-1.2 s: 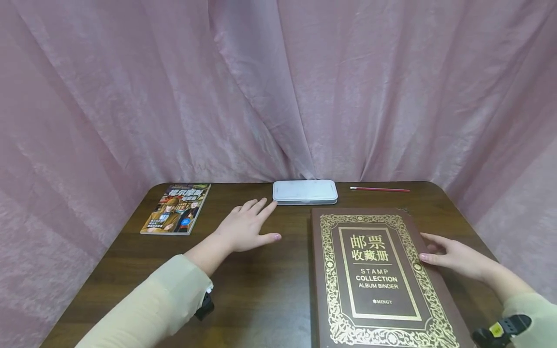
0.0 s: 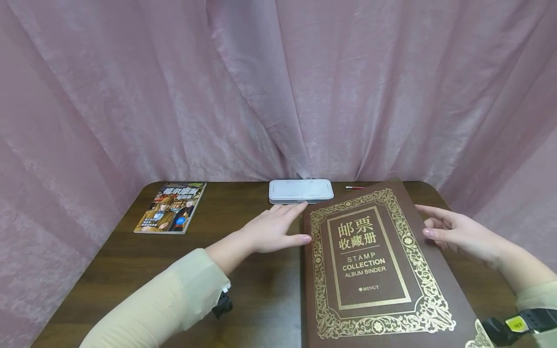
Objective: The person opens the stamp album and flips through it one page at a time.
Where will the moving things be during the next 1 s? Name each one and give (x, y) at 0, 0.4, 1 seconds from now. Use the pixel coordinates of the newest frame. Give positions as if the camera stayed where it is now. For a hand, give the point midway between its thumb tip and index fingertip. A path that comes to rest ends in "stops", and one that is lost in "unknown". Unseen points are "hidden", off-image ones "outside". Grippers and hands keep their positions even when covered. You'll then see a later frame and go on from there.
brown stamp album binder: (370, 263) (359, 257) (347, 253)
left hand: (306, 218) (316, 213) (328, 199)
right hand: (416, 217) (407, 206) (384, 194)

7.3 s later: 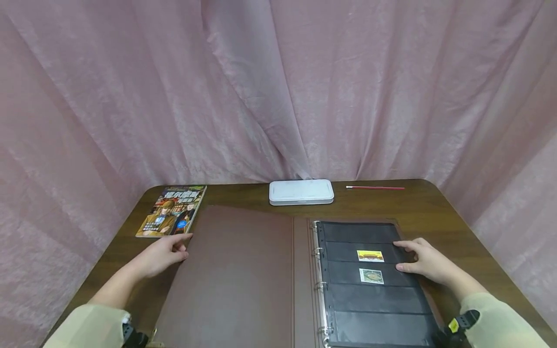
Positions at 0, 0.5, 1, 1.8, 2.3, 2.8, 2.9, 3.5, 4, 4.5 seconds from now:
left hand: (190, 243) (192, 251) (194, 257) stops
right hand: (390, 255) (390, 255) (390, 255) (396, 252) (394, 250) (395, 249) (395, 248) (401, 237) (401, 229) (400, 221)

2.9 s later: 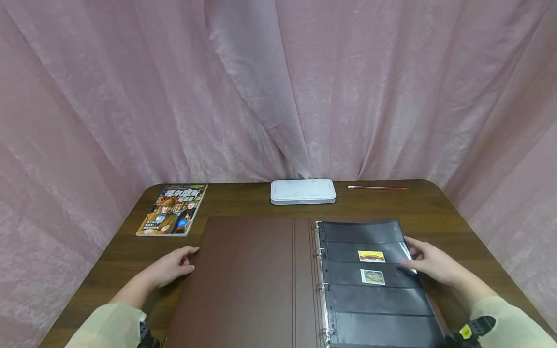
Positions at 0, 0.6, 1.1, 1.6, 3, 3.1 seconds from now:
black album page with yellow and grey-green stamps: (377, 278) (379, 278) (380, 275) (380, 271) (374, 266) (372, 265)
left hand: (196, 258) (196, 258) (196, 258) (196, 258) (211, 234) (214, 232)
right hand: (398, 249) (403, 238) (404, 230) (403, 223) (385, 205) (382, 204)

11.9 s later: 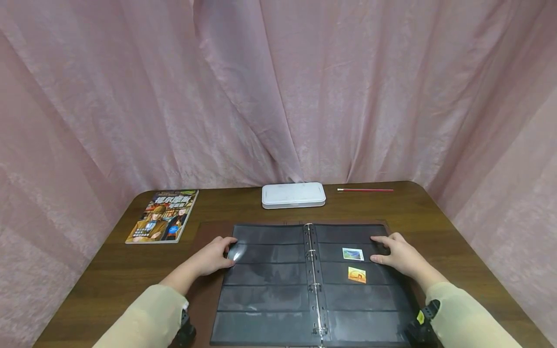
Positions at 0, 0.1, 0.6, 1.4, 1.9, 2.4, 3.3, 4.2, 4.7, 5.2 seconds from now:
black album page with blue and orange stamps: (361, 280) (361, 280) (361, 280) (362, 280) (362, 280) (364, 279) (366, 275) (362, 263) (357, 258) (352, 256)
right hand: (367, 248) (367, 248) (373, 248) (381, 245) (382, 243) (387, 242) (391, 229) (378, 204) (366, 195) (358, 190)

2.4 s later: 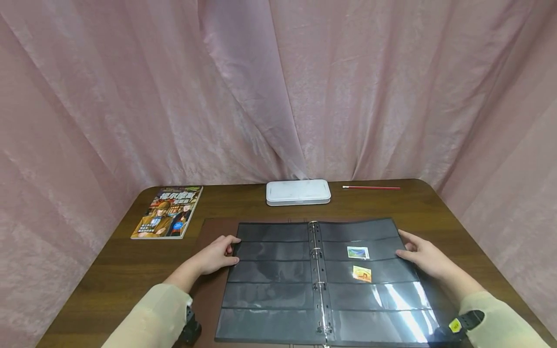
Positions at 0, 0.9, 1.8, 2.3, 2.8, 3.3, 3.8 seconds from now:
black album page with blue and orange stamps: (369, 277) (372, 274) (368, 262) (363, 258) (358, 255) (350, 251) (342, 250)
right hand: (393, 240) (398, 228) (385, 203) (373, 193) (365, 188) (349, 184) (340, 181)

